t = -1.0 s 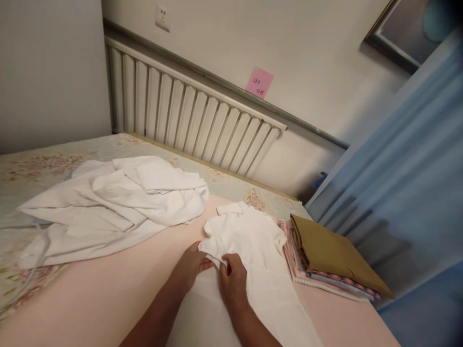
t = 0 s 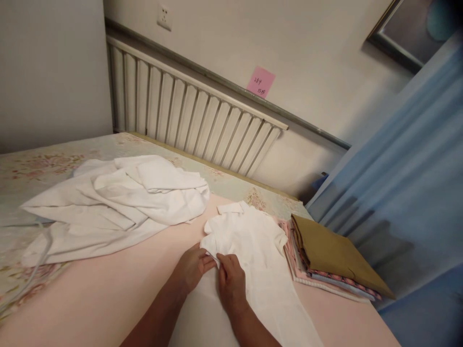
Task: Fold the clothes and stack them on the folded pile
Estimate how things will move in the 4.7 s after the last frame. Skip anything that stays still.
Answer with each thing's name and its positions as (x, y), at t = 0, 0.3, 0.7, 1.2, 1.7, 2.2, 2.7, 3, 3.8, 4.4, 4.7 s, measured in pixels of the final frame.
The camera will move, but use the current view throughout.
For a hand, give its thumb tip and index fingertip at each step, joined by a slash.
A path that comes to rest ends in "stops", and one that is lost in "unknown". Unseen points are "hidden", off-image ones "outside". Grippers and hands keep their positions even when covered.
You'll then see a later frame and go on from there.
left hand: (213, 251)/(215, 242) (216, 253)/(217, 242) (216, 247)/(214, 243) (217, 248)/(214, 246) (215, 248)/(213, 244) (215, 255)/(216, 243) (215, 255)/(215, 244) (216, 249)/(214, 245) (209, 256)/(210, 249) (207, 252)/(207, 251) (204, 251)/(206, 247)
right hand: (225, 266)/(217, 255) (224, 266)/(216, 255) (226, 267)/(220, 256) (227, 266)/(221, 261) (226, 266)/(220, 262) (225, 265)/(220, 261) (225, 265)/(220, 261) (223, 264)/(220, 262) (225, 262)/(222, 261) stops

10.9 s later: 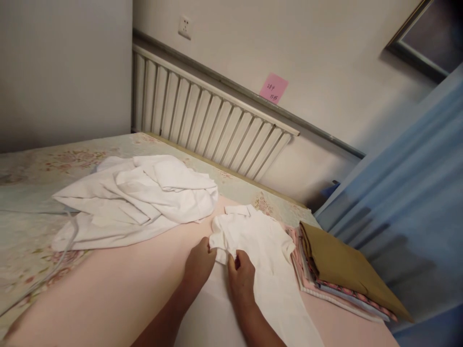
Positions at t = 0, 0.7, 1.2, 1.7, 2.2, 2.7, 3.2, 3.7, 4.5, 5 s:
white short-sleeved collared dress: (257, 278) (242, 277) (232, 275) (240, 267) (240, 260) (238, 261) (238, 258) (236, 265) stops
left hand: (213, 248)/(211, 250) (211, 251)/(209, 251) (198, 234)/(200, 235) (203, 244)/(209, 239) (205, 254)/(214, 251) (210, 260)/(213, 245) (209, 257)/(210, 242) (205, 249)/(205, 238) (199, 246)/(198, 235) (200, 245)/(198, 235)
right hand: (232, 255)/(233, 263) (216, 219)/(213, 214) (226, 194)/(223, 192) (237, 199)/(239, 198) (227, 200)/(229, 197) (226, 197)/(229, 194) (232, 198)/(233, 189) (257, 277)/(256, 259) (270, 285)/(266, 270) (271, 284)/(265, 269)

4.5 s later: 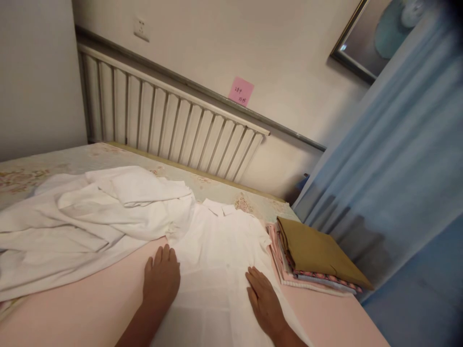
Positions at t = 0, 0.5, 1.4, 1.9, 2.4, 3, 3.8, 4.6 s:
white short-sleeved collared dress: (216, 277) (216, 277) (216, 277) (216, 277) (216, 277) (225, 292) (229, 293) (232, 295)
left hand: (173, 263)/(172, 251) (174, 262)/(173, 251) (175, 263)/(173, 251) (175, 265)/(174, 252) (170, 291)/(170, 272) outside/(146, 329) outside/(127, 327) (209, 328)/(207, 300)
right hand: (251, 289)/(246, 274) (252, 288)/(246, 273) (252, 288)/(246, 274) (252, 288)/(246, 274) (255, 288)/(248, 276) (304, 325)/(299, 320) outside/(298, 330) (277, 345)/(268, 320)

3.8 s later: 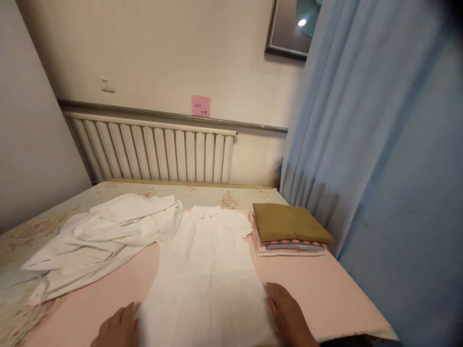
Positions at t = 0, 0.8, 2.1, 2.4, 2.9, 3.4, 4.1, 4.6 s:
left hand: (133, 321)/(135, 306) (193, 298)/(193, 280) (193, 298)/(191, 280) (193, 291)/(189, 273) (194, 266)/(191, 254) (195, 270)/(191, 257) (193, 280)/(190, 265) (193, 279)/(190, 265)
right hand: (272, 299)/(265, 286) (249, 300)/(240, 284) stops

